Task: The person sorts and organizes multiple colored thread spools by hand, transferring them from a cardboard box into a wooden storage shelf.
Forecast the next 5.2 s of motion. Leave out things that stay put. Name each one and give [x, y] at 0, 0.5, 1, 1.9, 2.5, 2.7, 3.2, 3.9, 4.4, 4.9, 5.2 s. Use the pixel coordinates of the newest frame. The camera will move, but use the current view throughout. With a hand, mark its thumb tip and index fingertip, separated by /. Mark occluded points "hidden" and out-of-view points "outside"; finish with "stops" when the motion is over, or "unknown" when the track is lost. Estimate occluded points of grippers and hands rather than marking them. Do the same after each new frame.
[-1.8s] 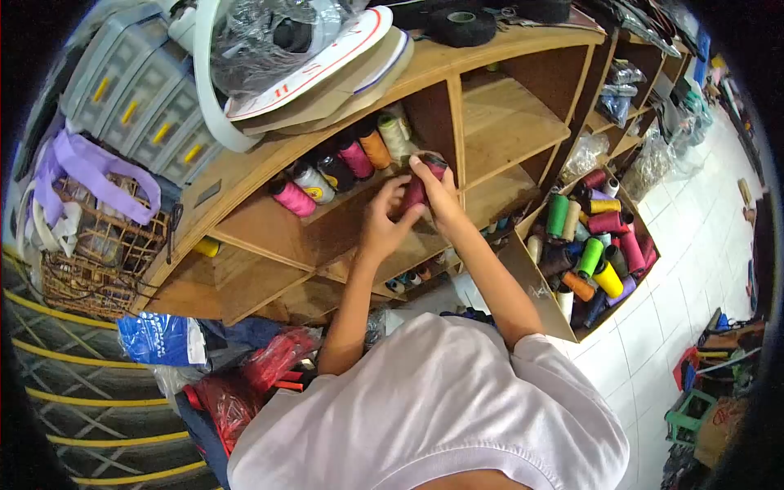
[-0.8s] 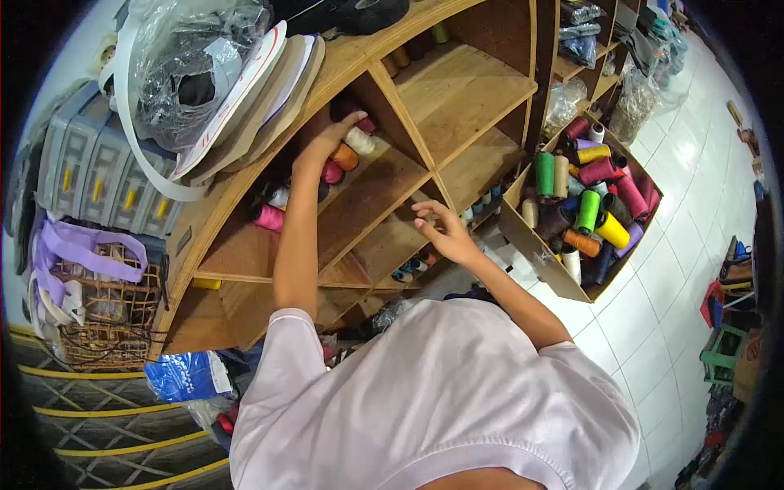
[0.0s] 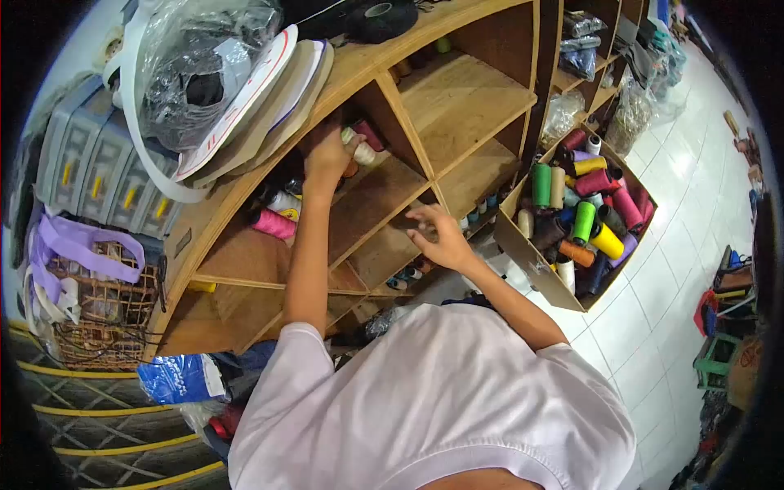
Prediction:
dark green thread spool: hidden hidden hidden hidden hidden hidden hidden hidden [554, 255] [442, 278] [394, 311]
navy blue thread spool: [597, 273] [597, 273] [597, 273] [597, 273] [597, 273] [597, 273] [597, 273] [592, 271] [586, 277] [487, 274] [419, 260]
left hand: [364, 140]/[343, 120] [370, 257]/[359, 236] [371, 257]/[357, 234] [369, 255]/[357, 233] [372, 253]/[358, 229] [378, 252]/[363, 229] [396, 241]/[372, 220] [559, 257]/[552, 253] [557, 260]/[546, 253] [433, 298]/[425, 296] [376, 328]/[380, 320]
right hand: [412, 232]/[411, 216] [371, 179]/[368, 168] [367, 181]/[367, 169] [351, 154]/[336, 135] [549, 352]/[544, 349] [547, 331]/[543, 331] [577, 290]/[576, 284] [590, 289]/[594, 274] [604, 281]/[604, 269] [504, 277]/[495, 278] [465, 241]/[415, 263]

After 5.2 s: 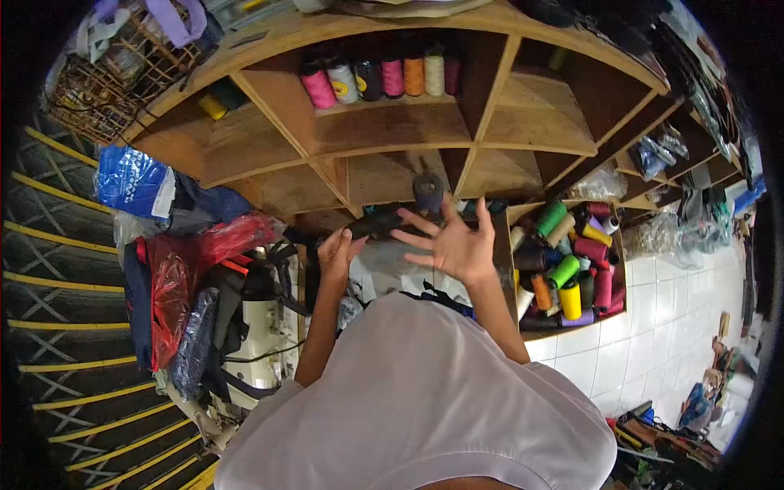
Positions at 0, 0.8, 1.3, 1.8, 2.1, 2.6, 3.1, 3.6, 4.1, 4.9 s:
dark green thread spool: [371, 227] [335, 185] [351, 111] [368, 88] [369, 88] [357, 98] [321, 104] [316, 109] [315, 101] [313, 102]
navy blue thread spool: [428, 194] [412, 167] [398, 103] [394, 94] [394, 93] [379, 92] [342, 99] [338, 101] stops
left hand: [347, 230]/[353, 227] [317, 163]/[313, 154] [365, 117]/[338, 101] [383, 108]/[360, 97] [382, 109]/[360, 103] [371, 113]/[353, 113] [332, 118]/[321, 117] [331, 119]/[325, 115] [334, 121]/[332, 114] [334, 128]/[326, 119]
right hand: [485, 197]/[430, 189] [413, 172]/[401, 160] [390, 121]/[405, 103] [394, 119]/[408, 100] [392, 114]/[407, 97] [384, 115]/[397, 102] [349, 119]/[361, 109] [344, 118]/[352, 107] stops

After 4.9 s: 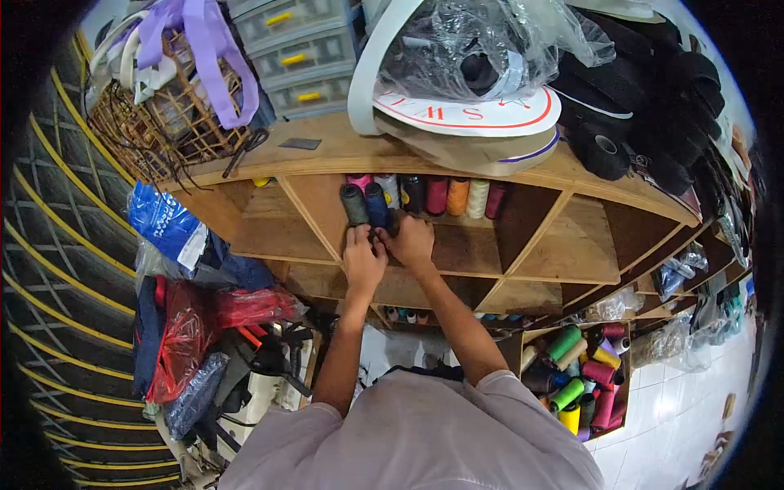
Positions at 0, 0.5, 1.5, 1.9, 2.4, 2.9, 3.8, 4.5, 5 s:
left hand: [372, 239]/[366, 229] [376, 251]/[376, 242] [379, 256]/[381, 251] [383, 257]/[386, 251] [390, 266]/[392, 252] [474, 364]/[481, 352] [526, 412]/[546, 392] [538, 416]/[545, 401] [539, 414]/[542, 402]
right hand: [382, 233]/[395, 219] [389, 229]/[401, 225] [455, 398]/[457, 386] [513, 401]/[513, 399] [527, 429]/[530, 427] [520, 429]/[526, 424] [548, 448]/[554, 444] [533, 445]/[549, 441] [544, 450]/[552, 442]

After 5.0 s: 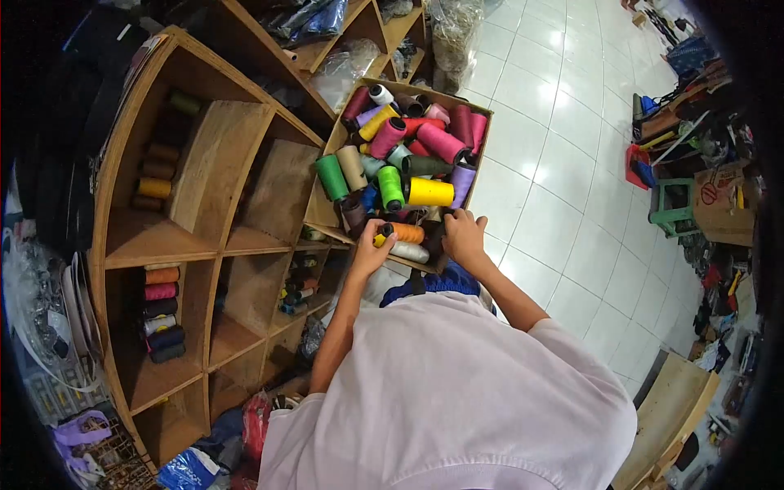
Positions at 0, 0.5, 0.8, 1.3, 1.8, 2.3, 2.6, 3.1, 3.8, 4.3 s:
orange thread spool: [405, 233] [380, 235] [359, 249] [338, 302] [260, 343] [186, 359] [167, 339] [164, 328] stops
dark gray thread spool: [439, 235] [435, 238] [439, 235] [380, 246] [318, 285] [231, 326] [170, 321] [161, 313] stops
left hand: [395, 235]/[386, 224] [357, 221]/[368, 219] [333, 234]/[356, 235] [330, 300]/[340, 291] [261, 345]/[256, 333] [193, 361]/[182, 358] [173, 337]/[163, 343] [172, 323]/[162, 334] [175, 327]/[174, 330] [179, 324]/[178, 326]
right hand: [453, 236]/[449, 222] [447, 239]/[444, 222] [443, 245]/[444, 224] [380, 217]/[384, 210] [316, 256]/[318, 266] [240, 336]/[226, 307] [182, 328]/[164, 309] [173, 320]/[162, 302] [180, 312]/[170, 299] [178, 311]/[171, 301]

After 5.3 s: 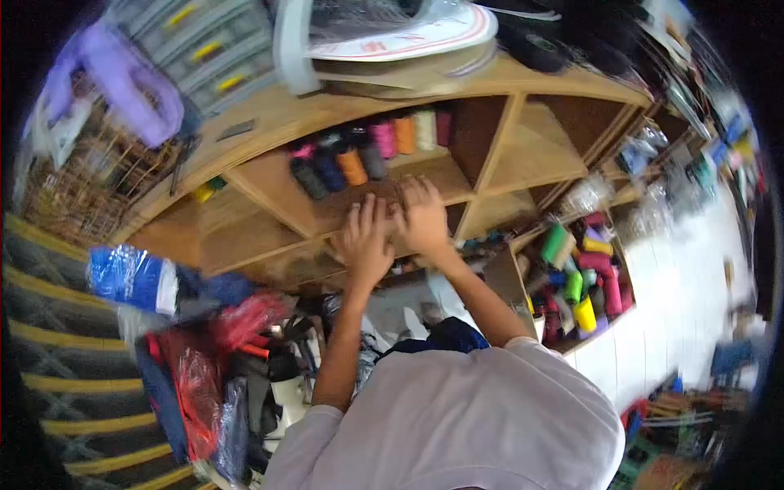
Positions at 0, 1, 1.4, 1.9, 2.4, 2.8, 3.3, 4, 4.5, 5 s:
dark red thread spool: hidden [543, 324] [543, 324] hidden hidden hidden hidden [555, 309] [570, 299] [552, 294]
left hand: [387, 242]/[380, 201] [431, 265]/[430, 239] [558, 306]/[558, 299] [546, 316]/[537, 303] [555, 321]/[549, 314] [552, 313]/[544, 304] [544, 318]/[537, 307] [553, 302]/[543, 303] [573, 289]/[563, 280] [545, 290]/[541, 288]
right hand: [400, 206]/[405, 178] [541, 363]/[532, 348] [583, 351]/[574, 337] [622, 329]/[614, 326] [619, 314]/[618, 311] [606, 322]/[606, 320] [558, 339]/[556, 338] [551, 336]/[551, 327] [572, 337]/[572, 326] [609, 330]/[597, 323]

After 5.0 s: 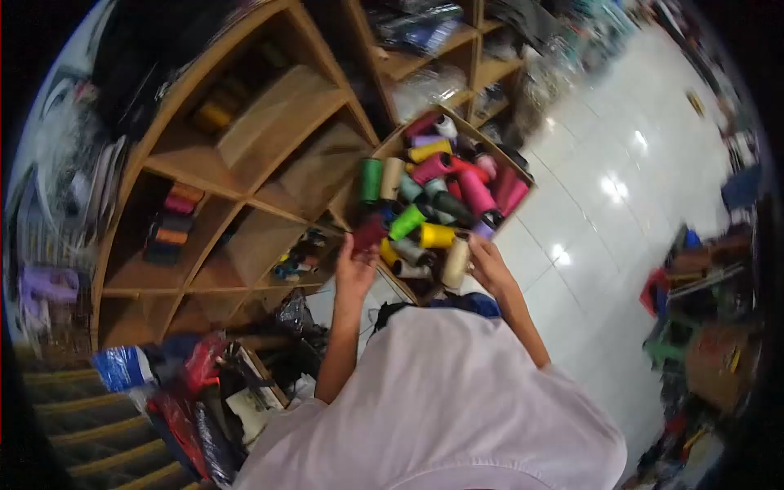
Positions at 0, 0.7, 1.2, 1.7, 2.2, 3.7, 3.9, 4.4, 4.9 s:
dark red thread spool: [369, 234] [266, 301] [191, 256] [186, 226] [183, 217] [181, 211] stops
cream thread spool: [456, 262] [302, 285] [204, 241] [194, 208] [184, 205] [191, 196] stops
left hand: [347, 237]/[353, 234] [258, 319]/[267, 295] [204, 266]/[190, 255] [196, 227]/[180, 227] [195, 223]/[187, 232] [196, 223]/[199, 228] [200, 227]/[201, 228] [208, 225]/[205, 222] [233, 245]/[225, 236]
right hand: [470, 238]/[456, 235] [312, 297]/[296, 253] [211, 254]/[201, 230] [198, 221]/[194, 196] [187, 217]/[185, 195] [214, 220]/[206, 196] [245, 243]/[230, 222] [396, 251]/[395, 238] [413, 241]/[421, 210]

